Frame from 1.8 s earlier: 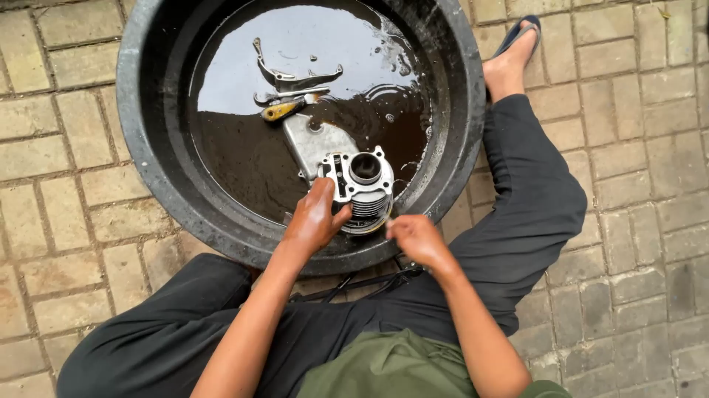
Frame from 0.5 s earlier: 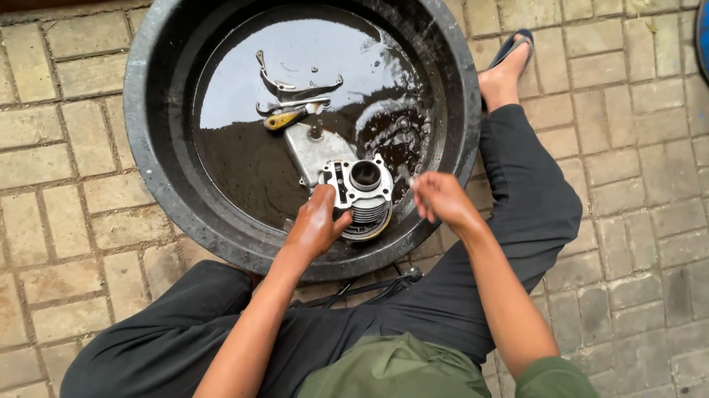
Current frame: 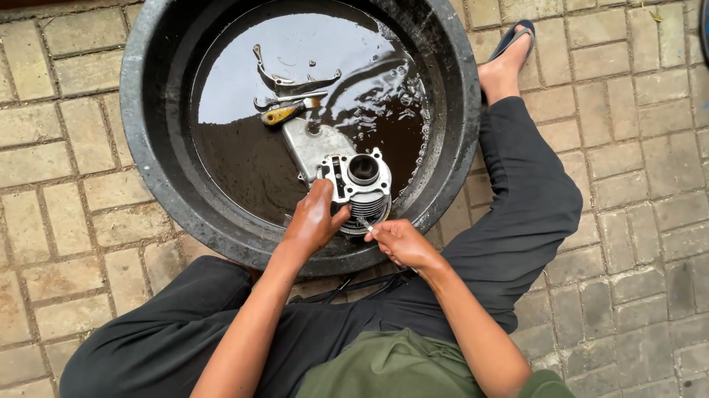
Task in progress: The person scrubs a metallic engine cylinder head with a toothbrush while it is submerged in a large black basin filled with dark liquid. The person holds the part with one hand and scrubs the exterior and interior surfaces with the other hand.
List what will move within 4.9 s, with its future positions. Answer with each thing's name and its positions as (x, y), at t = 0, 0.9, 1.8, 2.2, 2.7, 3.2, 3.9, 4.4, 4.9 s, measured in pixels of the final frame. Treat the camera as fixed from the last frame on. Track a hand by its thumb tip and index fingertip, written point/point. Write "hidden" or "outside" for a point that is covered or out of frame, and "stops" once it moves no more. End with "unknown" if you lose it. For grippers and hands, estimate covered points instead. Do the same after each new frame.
white toothbrush: (371, 230) (384, 230) (377, 248) (360, 247) (359, 250) (361, 251) (371, 239) (365, 243) (393, 236)
right hand: (377, 232)/(371, 240) (384, 221)/(374, 229) (372, 219)/(363, 231) (363, 222)/(350, 229) (351, 220)/(342, 233) (352, 221)/(343, 232) (366, 215)/(357, 225) (353, 217)/(348, 230) (390, 207)/(381, 219)

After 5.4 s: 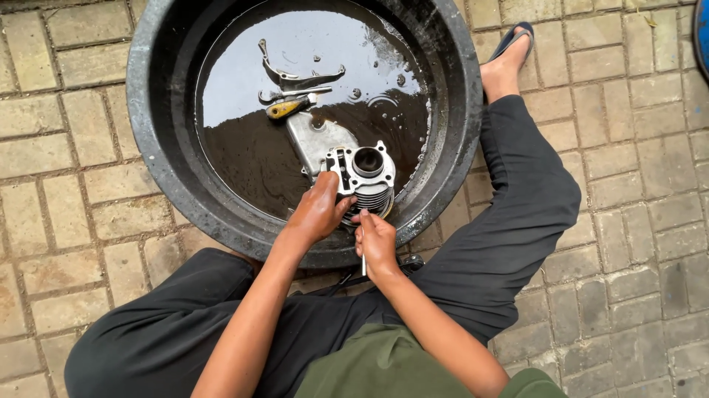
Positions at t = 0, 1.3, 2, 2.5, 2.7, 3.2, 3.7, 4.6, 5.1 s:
white toothbrush: (364, 241) (374, 216) (378, 218) (389, 216) (378, 216) (388, 213) (380, 215) (398, 202) (407, 198)
right hand: (365, 212)/(353, 221) (376, 214)/(368, 227) (381, 217)/(374, 231) (391, 213)/(383, 226) (380, 215)/(371, 230) (389, 211)/(381, 224) (383, 215)/(376, 230) (402, 199)/(403, 210) (414, 205)/(405, 209)

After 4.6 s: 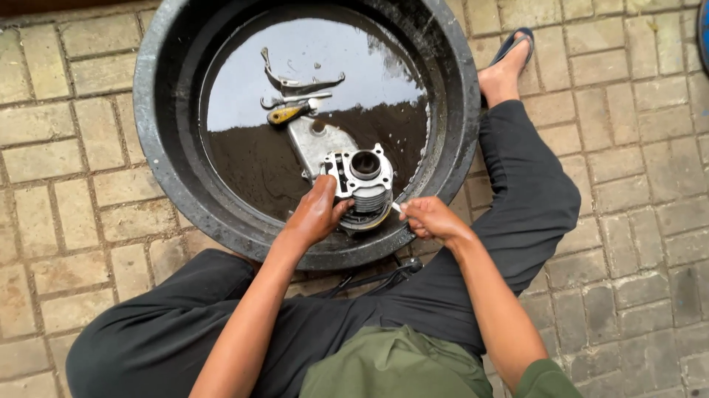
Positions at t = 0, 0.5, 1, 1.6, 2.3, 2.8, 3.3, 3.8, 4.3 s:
white toothbrush: (400, 208) (409, 204) (402, 210) (403, 204) (397, 156) (395, 221) (444, 169) (400, 207) (402, 202)
right hand: (403, 205)/(404, 216) (416, 210)/(406, 214) (404, 214)/(395, 221) (406, 208)/(397, 216) (406, 166)/(404, 172) (407, 226)/(401, 233) (452, 176)/(443, 182) (410, 209)/(409, 220) (405, 209)/(399, 219)

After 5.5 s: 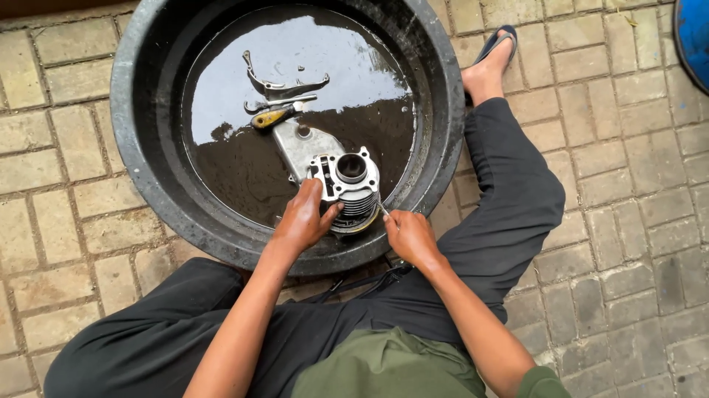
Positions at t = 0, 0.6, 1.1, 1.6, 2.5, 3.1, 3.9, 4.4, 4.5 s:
white toothbrush: (387, 217) (371, 224) (359, 229) (392, 224) (351, 223) (366, 219) (375, 221) (362, 238) (377, 233)
right hand: (388, 220)/(390, 235) (375, 233)/(377, 242) (366, 231)/(368, 247) (384, 218)/(385, 224) (356, 224)/(355, 237) (368, 217)/(365, 228) (378, 217)/(376, 230) (361, 225)/(355, 238) (374, 219)/(370, 231)

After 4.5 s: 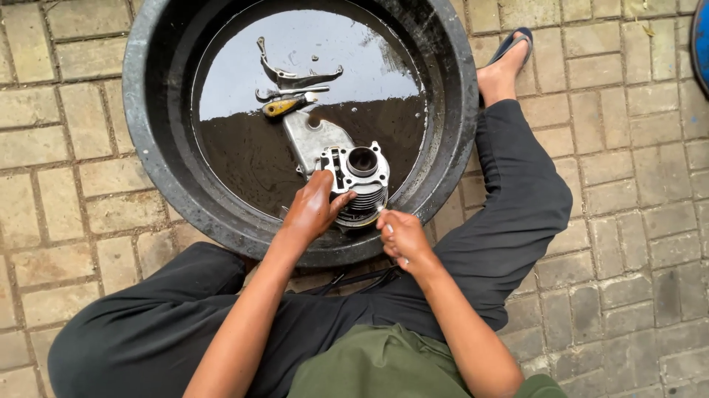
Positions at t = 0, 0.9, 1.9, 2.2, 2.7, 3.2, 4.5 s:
white toothbrush: (388, 227) (389, 231) (400, 132) (402, 135) (407, 141) (393, 220) (368, 239)
left hand: (353, 194)/(331, 188) (355, 193)/(333, 187) (353, 195)/(331, 188) (356, 194)/(335, 185) (351, 186)/(330, 175) (345, 212)/(338, 208) (350, 230)/(361, 236)
right hand: (385, 212)/(380, 225) (383, 217)/(379, 230) (400, 155)/(400, 156) (399, 164)/(398, 166) (421, 142)/(413, 145) (400, 223)/(389, 223) (375, 245)/(366, 249)

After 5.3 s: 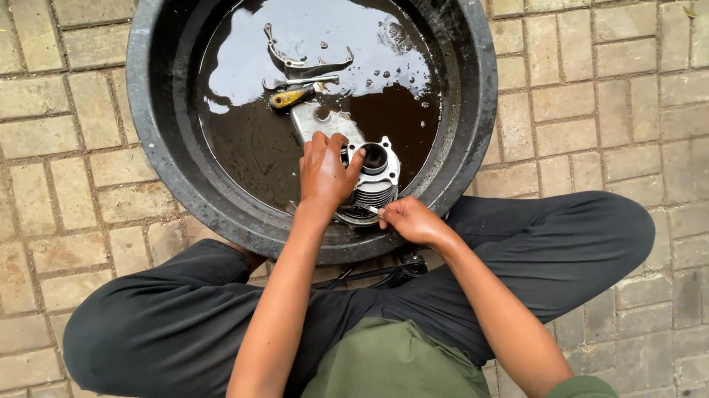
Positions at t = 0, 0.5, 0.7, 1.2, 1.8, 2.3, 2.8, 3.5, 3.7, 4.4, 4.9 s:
white toothbrush: (376, 211) (375, 208) (378, 205) (392, 200) (390, 229) (373, 236) (391, 231) (387, 232) (382, 231) (387, 231) (394, 229)
right hand: (388, 214)/(386, 230) (383, 208)/(385, 225) (386, 205)/(388, 221) (398, 202)/(398, 219) (387, 211)/(378, 223) (371, 216)/(361, 227) (384, 214)/(375, 220) (379, 215)/(370, 221) (375, 217)/(366, 224) (380, 214)/(373, 221) (386, 210)/(378, 219)

